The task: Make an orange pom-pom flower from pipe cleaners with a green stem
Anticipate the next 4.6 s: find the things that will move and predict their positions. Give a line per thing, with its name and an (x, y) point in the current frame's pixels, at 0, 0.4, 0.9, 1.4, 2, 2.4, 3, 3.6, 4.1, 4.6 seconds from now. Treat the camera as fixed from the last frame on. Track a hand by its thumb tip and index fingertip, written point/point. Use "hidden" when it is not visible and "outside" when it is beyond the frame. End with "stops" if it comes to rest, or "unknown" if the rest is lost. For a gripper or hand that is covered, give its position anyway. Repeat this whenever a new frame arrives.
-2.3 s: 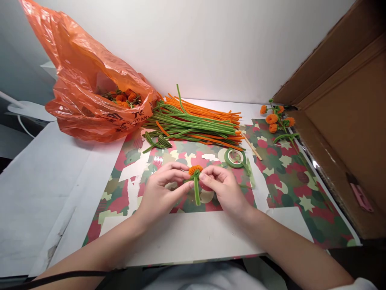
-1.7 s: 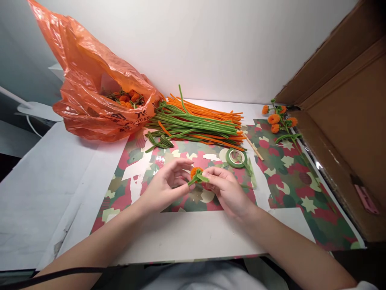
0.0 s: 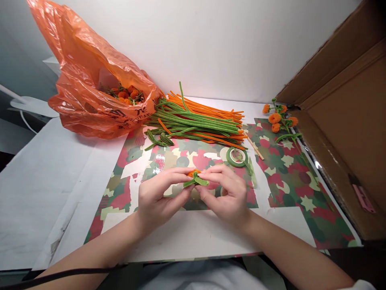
orange pipe-cleaner flower with green stem: (195, 178) (196, 177) (188, 180) (185, 179) (192, 180) (193, 182) (194, 181) (194, 181) (194, 182) (195, 184)
left hand: (187, 186)/(193, 183) (193, 180)/(193, 167) (191, 185)/(196, 173) (192, 183)/(192, 176) (195, 179)/(199, 172) (196, 180)/(194, 175) (196, 179)/(195, 176) (196, 178)/(189, 178) (198, 180)/(197, 179) (194, 183)/(198, 183)
right hand: (199, 186)/(197, 179) (201, 182)/(197, 176) (199, 188)/(198, 171) (202, 187)/(198, 184) (207, 192)/(198, 182) (197, 185)/(199, 186) (201, 179)/(202, 183) (200, 183)/(200, 188) (198, 181)/(200, 187) (202, 182)/(203, 190)

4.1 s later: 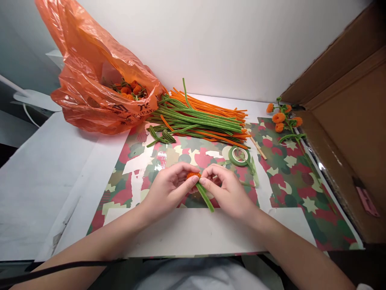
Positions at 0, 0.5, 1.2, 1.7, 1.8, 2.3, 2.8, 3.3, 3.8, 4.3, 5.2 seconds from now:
orange pipe-cleaner flower with green stem: (196, 180) (197, 182) (193, 178) (196, 174) (196, 174) (197, 179) (198, 183) (198, 183) (196, 182) (197, 181) (195, 205)
left hand: (200, 177)/(200, 176) (196, 181)/(200, 180) (197, 169)/(196, 171) (196, 174)/(193, 170) (195, 176)/(197, 167) (193, 178)/(201, 174) (194, 181)/(203, 180) (197, 183)/(199, 185) (190, 181)/(194, 182) (196, 174)/(196, 179) (208, 200)/(202, 205)
right hand: (200, 178)/(202, 185) (204, 180)/(205, 188) (208, 177)/(194, 176) (203, 176)/(201, 177) (203, 176)/(200, 177) (203, 184)/(197, 186) (202, 180)/(204, 186) (202, 184)/(204, 194) (197, 180)/(201, 191) (194, 179)/(204, 188) (198, 205)/(194, 198)

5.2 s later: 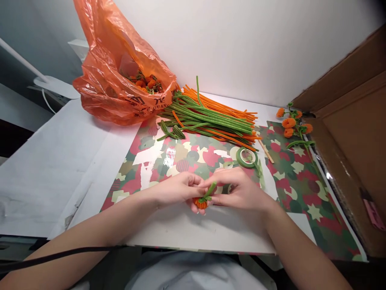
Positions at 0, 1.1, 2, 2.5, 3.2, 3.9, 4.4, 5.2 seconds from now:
orange pipe-cleaner flower with green stem: (203, 200) (204, 177) (203, 175) (199, 176) (207, 190) (199, 173) (202, 174) (197, 173)
left hand: (216, 196)/(209, 201) (207, 183)/(216, 168) (209, 180)/(214, 176) (206, 181)/(212, 172) (205, 184)/(218, 181) (200, 175)/(210, 171) (197, 178)/(208, 169) (202, 176)/(208, 177)
right hand: (207, 200)/(203, 193) (212, 180)/(211, 183) (219, 175)/(211, 179) (211, 177)/(208, 182) (206, 190)/(212, 189) (205, 178)/(210, 183) (206, 178)/(212, 194) (208, 175)/(202, 177)

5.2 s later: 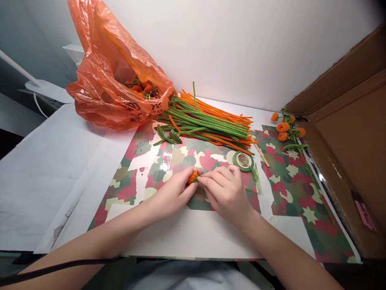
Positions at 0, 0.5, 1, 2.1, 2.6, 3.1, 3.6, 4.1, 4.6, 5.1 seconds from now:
orange pipe-cleaner flower with green stem: (194, 178) (198, 179) (195, 182) (195, 177) (201, 180) (204, 189) (199, 188) (203, 181) (206, 184) (206, 184)
left hand: (199, 181)/(205, 182) (196, 182)/(207, 176) (199, 187)/(199, 191) (200, 180)/(207, 177) (196, 183)/(208, 176) (202, 202)/(206, 170) (200, 198)/(207, 178) (201, 185)/(204, 183) (199, 190)/(205, 191) (203, 192)/(205, 185)
right hand: (205, 180)/(199, 182) (202, 182)/(202, 183) (203, 186)/(198, 188) (207, 180)/(201, 181) (201, 182)/(205, 188) (206, 189)/(204, 192) (205, 187)/(205, 191) (205, 188)/(204, 182) (210, 190)/(208, 190) (215, 190)/(211, 190)

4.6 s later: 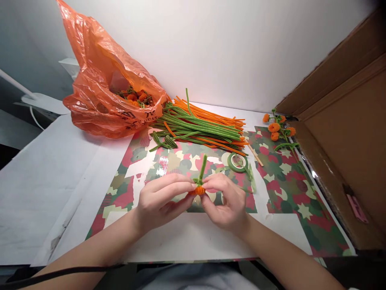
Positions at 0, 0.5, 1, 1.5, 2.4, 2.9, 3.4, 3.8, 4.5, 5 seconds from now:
orange pipe-cleaner flower with green stem: (200, 186) (200, 186) (202, 198) (203, 206) (200, 195) (199, 184) (196, 179) (197, 179) (196, 182) (196, 177)
left hand: (194, 192)/(199, 192) (198, 195)/(199, 187) (196, 200)/(200, 201) unknown
right hand: (205, 192)/(202, 192) (209, 192)/(205, 192) (206, 197)/(201, 194) (210, 202)/(203, 204) (210, 197)/(203, 198) (210, 184)/(204, 179) (202, 180)/(203, 187) (201, 180)/(201, 187) (202, 183)/(203, 190) (202, 181)/(204, 189)

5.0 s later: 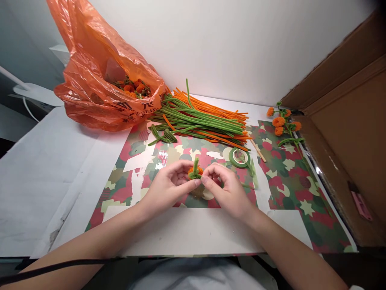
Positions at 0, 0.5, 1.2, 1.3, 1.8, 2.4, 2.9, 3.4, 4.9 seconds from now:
left hand: (202, 181)/(198, 170) (202, 183)/(191, 183) (198, 180)/(194, 178) (197, 178)/(192, 176) (199, 176)/(192, 180) (199, 179)/(196, 176) (198, 181)/(197, 173) stops
right hand: (201, 177)/(204, 184) (204, 179)/(210, 191) (203, 184)/(198, 175) (201, 184)/(197, 174) (200, 181)/(199, 169) (206, 179)/(202, 177) (204, 177)/(205, 182) (205, 176)/(207, 179) (203, 179)/(203, 182)

